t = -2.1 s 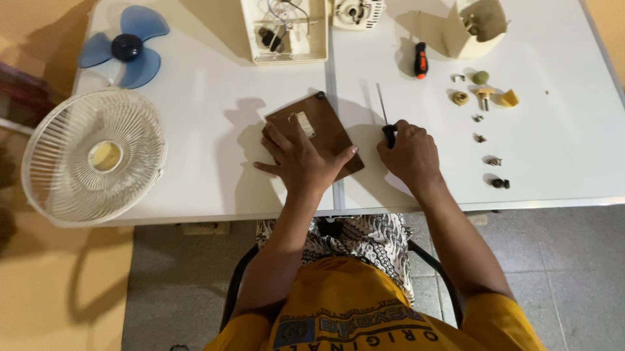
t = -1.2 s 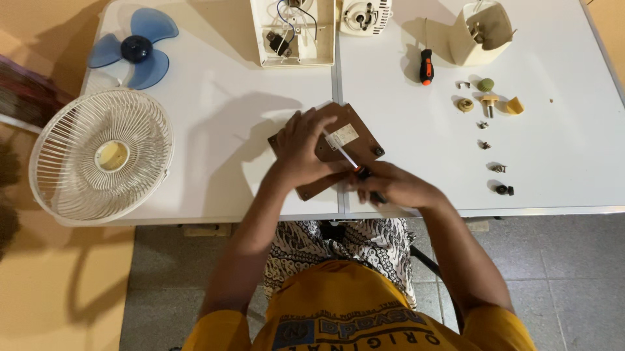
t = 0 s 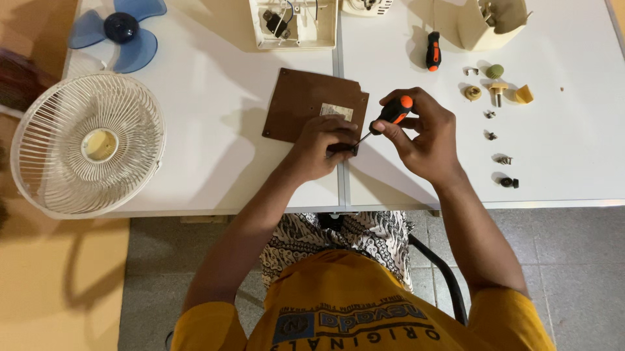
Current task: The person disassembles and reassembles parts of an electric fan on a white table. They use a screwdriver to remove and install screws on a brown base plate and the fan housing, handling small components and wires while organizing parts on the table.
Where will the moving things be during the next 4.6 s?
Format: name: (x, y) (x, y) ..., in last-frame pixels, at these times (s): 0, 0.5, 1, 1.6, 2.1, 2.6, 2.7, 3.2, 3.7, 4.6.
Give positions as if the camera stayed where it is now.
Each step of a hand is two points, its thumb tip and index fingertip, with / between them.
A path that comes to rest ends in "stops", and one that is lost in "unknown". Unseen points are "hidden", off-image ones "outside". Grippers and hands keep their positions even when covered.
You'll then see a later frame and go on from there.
long black and orange screwdriver: (379, 125) (372, 126) (375, 121) (356, 120) (350, 125) (352, 126) (350, 125) (351, 123) (352, 130) (409, 100)
left hand: (353, 157)/(356, 145) (350, 158)/(351, 148) (349, 159)/(352, 148) (351, 159)/(351, 145) (351, 159)/(350, 148) (352, 159)/(348, 148) (352, 159)/(349, 148) (350, 158)/(347, 149) (352, 159)/(349, 148) (339, 157)/(340, 137)
right hand: (374, 122)/(385, 105) (373, 123)/(384, 106) (379, 112)/(393, 96) (348, 125)/(369, 92) (357, 104)/(368, 89) (388, 115)/(366, 96) (375, 119)/(371, 100) (369, 104)/(369, 87) (364, 127)/(358, 106) (406, 126)/(404, 130)

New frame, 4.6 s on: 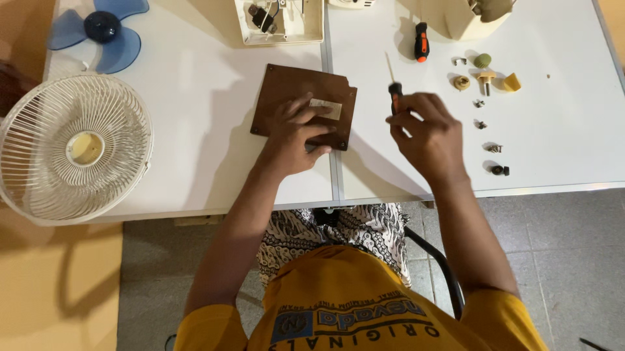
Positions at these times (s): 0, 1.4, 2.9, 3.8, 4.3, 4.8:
brown base plate with label: (304, 107) (350, 103) (340, 116) (339, 104) (302, 97) (286, 127)
long black and orange screwdriver: (395, 92) (377, 118) stops
black rubber foot with screw: (341, 144) (364, 111) (333, 123) (342, 126) (338, 115) (344, 120)
left hand: (330, 153)/(331, 133) (337, 138)/(337, 126) (337, 153)/(329, 117) (338, 130)/(336, 116) (336, 116)/(331, 106) (342, 121)/(344, 115)
right hand: (396, 119)/(394, 123) (371, 139)/(382, 101) (344, 130)/(353, 116) (365, 120)/(365, 114) (349, 116)/(347, 110) (353, 147)/(352, 133)

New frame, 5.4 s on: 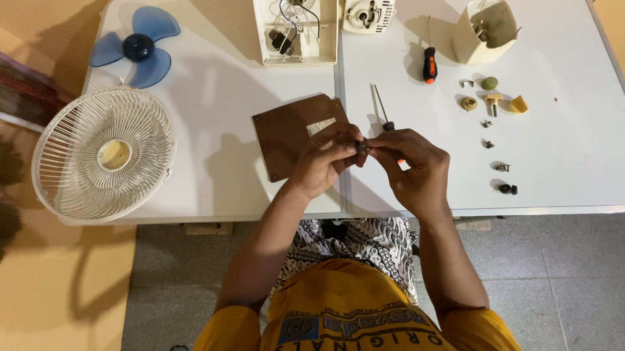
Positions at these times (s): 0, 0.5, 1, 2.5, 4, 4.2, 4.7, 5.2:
black rubber foot with screw: (360, 147) (365, 151) (367, 153) (365, 152) (367, 154) (387, 154) (502, 194) (495, 192)
left hand: (350, 148)/(356, 139) (353, 152)/(361, 143) (355, 154)/(362, 145) (350, 151)/(359, 144) (355, 150)/(365, 145) (382, 154)/(388, 145) (512, 191)/(517, 187) (512, 197)/(515, 185)
right hand: (376, 148)/(373, 139) (374, 156)/(375, 145) (372, 158)/(374, 148) (372, 156)/(376, 149) (374, 163)/(382, 157) (399, 160)/(407, 159) (517, 203)/(527, 194) (507, 209)/(516, 200)

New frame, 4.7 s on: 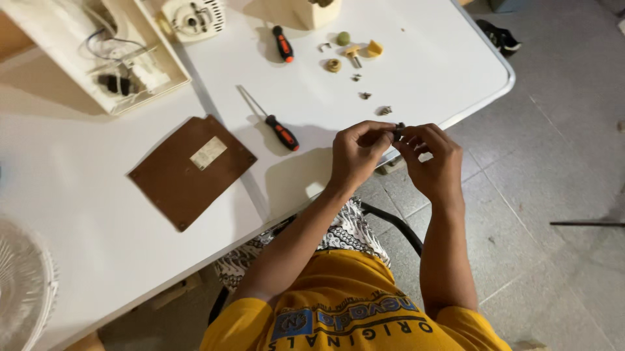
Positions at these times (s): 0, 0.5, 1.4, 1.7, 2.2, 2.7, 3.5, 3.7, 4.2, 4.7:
brown base plate with label: (193, 170) (193, 170) (193, 170) (193, 170) (190, 172) (139, 148) (295, 71) (386, 74) (473, 73) (467, 85)
left hand: (388, 135)/(392, 128) (395, 138)/(393, 126) (366, 136)/(360, 122) (242, 143)/(239, 137) (174, 199)/(142, 202) (99, 193)/(64, 182) (244, 93)/(232, 69) (341, 70)/(334, 38) (439, 76)/(437, 41) (435, 102)/(446, 59)
right hand: (398, 143)/(401, 132) (399, 149)/(402, 137) (382, 131)/(384, 123) (270, 147)/(269, 142) (221, 159)/(243, 147) (195, 135)/(181, 109) (350, 92)/(359, 68) (434, 109)/(454, 77) (491, 117)/(514, 109) (476, 122)/(507, 124)

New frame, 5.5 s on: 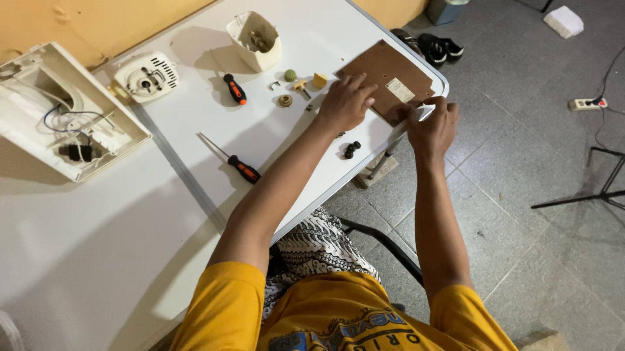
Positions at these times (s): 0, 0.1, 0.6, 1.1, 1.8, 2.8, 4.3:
long black and orange screwdriver: (233, 161) (233, 161) (233, 161) (215, 160) (185, 93) (141, 51) (206, 198)
cream fan housing with wires and motor: (62, 112) (62, 112) (62, 112) (62, 112) (62, 112) (72, 127) (128, 179)
left hand: (372, 101)/(374, 87) (371, 102)/(370, 86) (269, 122)/(259, 110) (184, 185)/(179, 168) (59, 180)/(35, 168) (20, 159)/(22, 152) (150, 248)/(115, 230)
right hand: (407, 109)/(428, 104) (405, 106)/(421, 99) (289, 96)/(292, 86) (194, 192)/(205, 162) (162, 125)/(169, 111) (119, 89)/(123, 59) (155, 230)/(148, 219)

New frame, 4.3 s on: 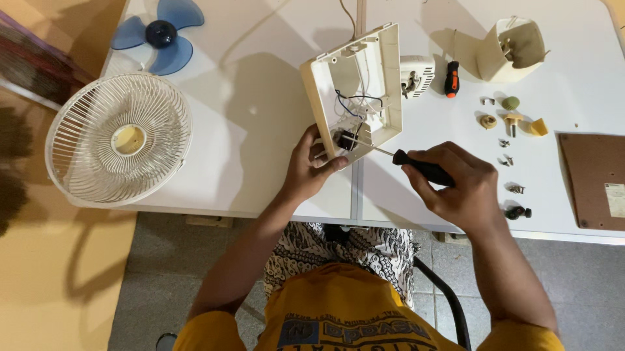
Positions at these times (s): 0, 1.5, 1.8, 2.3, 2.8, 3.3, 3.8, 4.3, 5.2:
long black and orange screwdriver: (401, 158) (382, 169) (383, 166) (383, 169) (381, 167) (387, 165) (382, 168) (385, 170) (379, 170)
left hand: (344, 161)/(331, 126) (356, 166)/(328, 116) stops
right hand: (407, 163)/(414, 152) (391, 172)/(405, 185) (389, 178)/(398, 175) (393, 170)/(399, 159) (392, 181)/(401, 174) (397, 162)/(406, 155) (390, 176)/(398, 173) (394, 172)/(413, 162) (398, 183)/(399, 173)

